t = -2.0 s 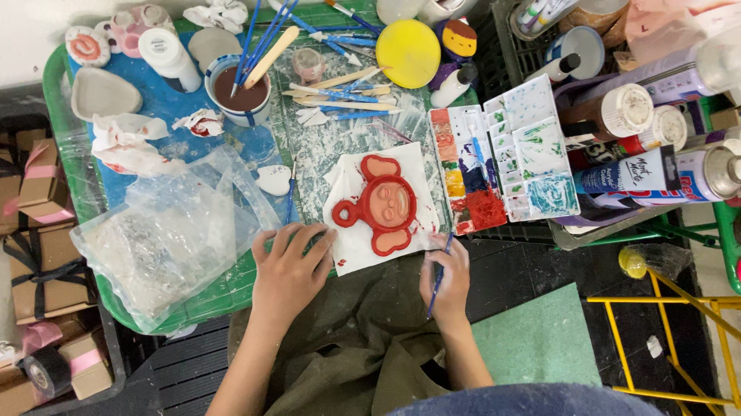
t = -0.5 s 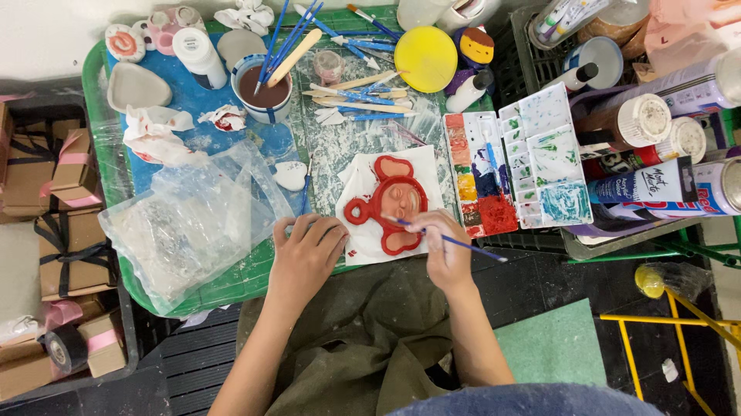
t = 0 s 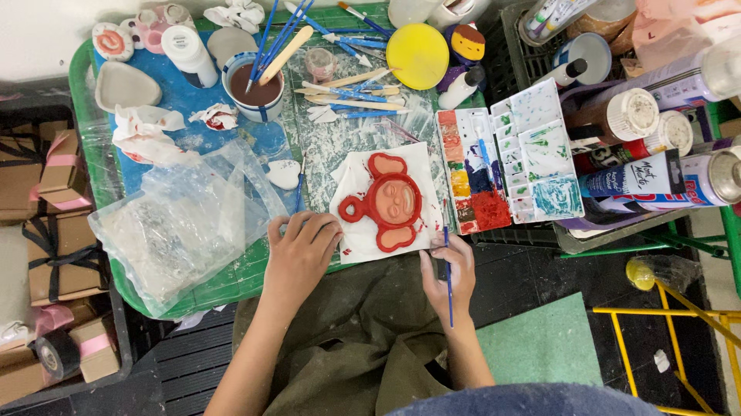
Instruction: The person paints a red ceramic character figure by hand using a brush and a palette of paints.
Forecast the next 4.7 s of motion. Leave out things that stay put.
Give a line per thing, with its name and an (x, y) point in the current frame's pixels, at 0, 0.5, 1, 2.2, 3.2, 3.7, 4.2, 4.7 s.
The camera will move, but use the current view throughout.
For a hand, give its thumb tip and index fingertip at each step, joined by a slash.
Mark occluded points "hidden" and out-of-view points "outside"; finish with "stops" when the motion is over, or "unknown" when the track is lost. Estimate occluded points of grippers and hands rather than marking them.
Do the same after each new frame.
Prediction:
thin blue paintbrush: (448, 268) (453, 230) (447, 176) (556, 223) (569, 240) (578, 244) (590, 252) (520, 222)
red ceramic character figure: (391, 202) (383, 204) (379, 187) (386, 186) stops
white paint-stained paper towel sheet: (386, 208) (377, 212) (376, 194) (383, 197) stops
left hand: (338, 235)/(334, 229) (350, 264)/(345, 261) (397, 252)/(395, 245) (363, 144)/(356, 138) (366, 143)/(357, 144) (365, 143)/(356, 144) (365, 144)/(356, 145) (356, 143)/(352, 142)
right hand: (426, 253)/(439, 252) (430, 207)/(441, 213) (426, 161)/(438, 157) (539, 211)/(531, 209) (556, 226)/(549, 222) (564, 229)/(554, 227) (571, 233)/(563, 232) (496, 204)/(501, 203)

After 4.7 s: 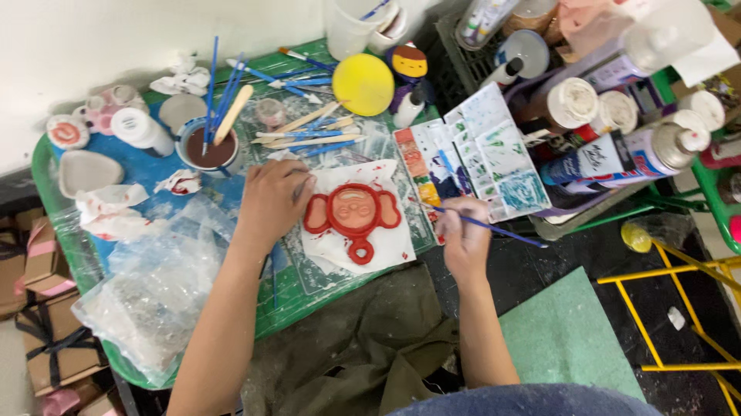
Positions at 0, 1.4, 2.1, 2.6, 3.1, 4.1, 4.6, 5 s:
thin blue paintbrush: (484, 225) (397, 213) (382, 216) (383, 214) (391, 218) (396, 211) (385, 215) (397, 211)
right hand: (458, 212)/(463, 210) (374, 202)/(367, 198) (357, 211)/(353, 205) (361, 206)/(356, 202) (362, 210)/(356, 206) (372, 202)/(366, 199) (359, 207)/(355, 204) (374, 203)/(366, 201)

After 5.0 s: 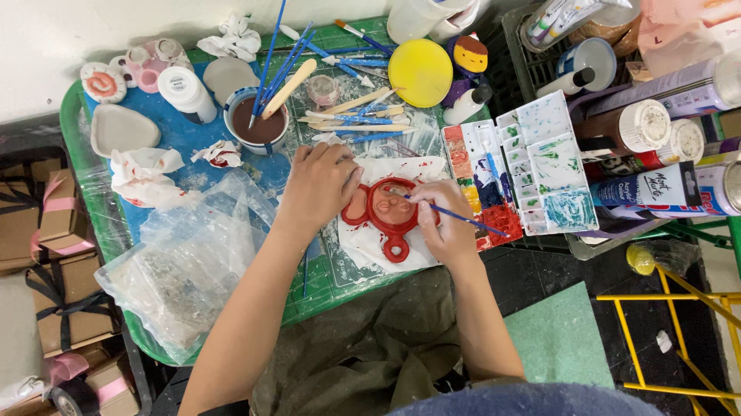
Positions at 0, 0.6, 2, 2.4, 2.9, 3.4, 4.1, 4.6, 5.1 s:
thin blue paintbrush: (449, 213) (438, 215) (483, 212) (467, 192) (460, 186) (455, 184) (434, 190) (457, 180) (447, 182)
right hand: (425, 201)/(417, 197) (407, 203)/(403, 198) (453, 200)/(449, 200) (443, 190)/(444, 187) (431, 187)/(433, 184) (428, 187)/(429, 185) (418, 192)/(415, 181) (430, 182)/(432, 179) (423, 186)/(425, 181)

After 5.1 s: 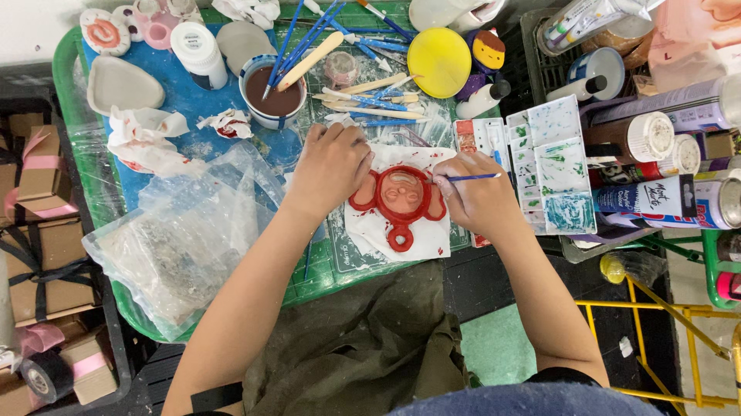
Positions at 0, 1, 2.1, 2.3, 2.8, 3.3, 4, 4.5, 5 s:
thin blue paintbrush: (463, 178) (444, 178) (444, 173) (442, 173) (447, 172) (444, 166) (430, 177) (445, 179) (461, 180)
right hand: (439, 179)/(441, 175) (428, 177)/(429, 172) (428, 174)/(430, 169) (428, 175)/(428, 169) (436, 178)/(433, 166) (429, 171)/(430, 166) (421, 179)/(419, 170) (432, 178)/(428, 171) (435, 176)/(433, 171)

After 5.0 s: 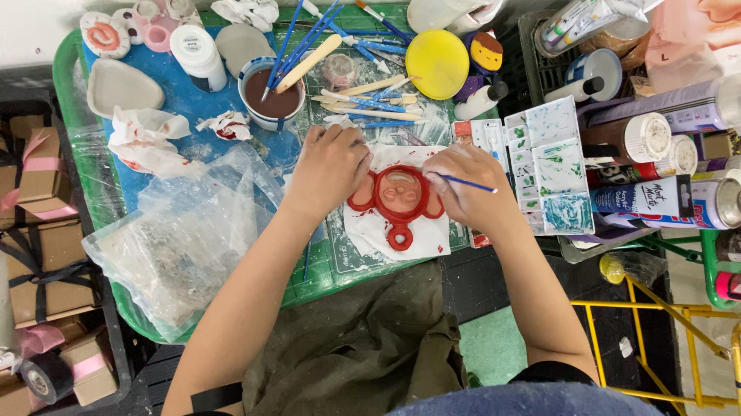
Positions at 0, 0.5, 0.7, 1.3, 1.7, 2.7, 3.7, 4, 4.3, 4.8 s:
thin blue paintbrush: (459, 180) (454, 173) (449, 173) (443, 171) (447, 170) (443, 166) (441, 165) (444, 164) (454, 165) (446, 162)

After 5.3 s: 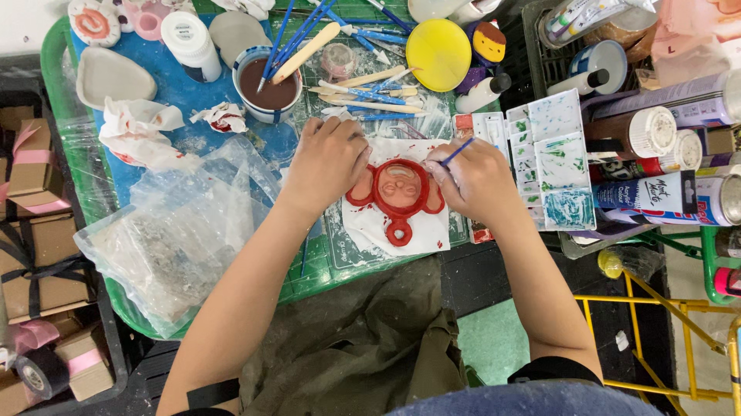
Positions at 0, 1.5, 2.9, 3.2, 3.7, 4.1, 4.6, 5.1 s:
thin blue paintbrush: (453, 155) (494, 210) (470, 178) (460, 180) (454, 178) (449, 179) (448, 187) (441, 179)
right hand: (430, 165)/(435, 160) (467, 207)/(457, 207) (439, 171)/(435, 170) (429, 170)/(425, 170) (423, 167)/(421, 167) (418, 168)/(416, 166) (413, 174)/(413, 168) (410, 170)/(411, 166)

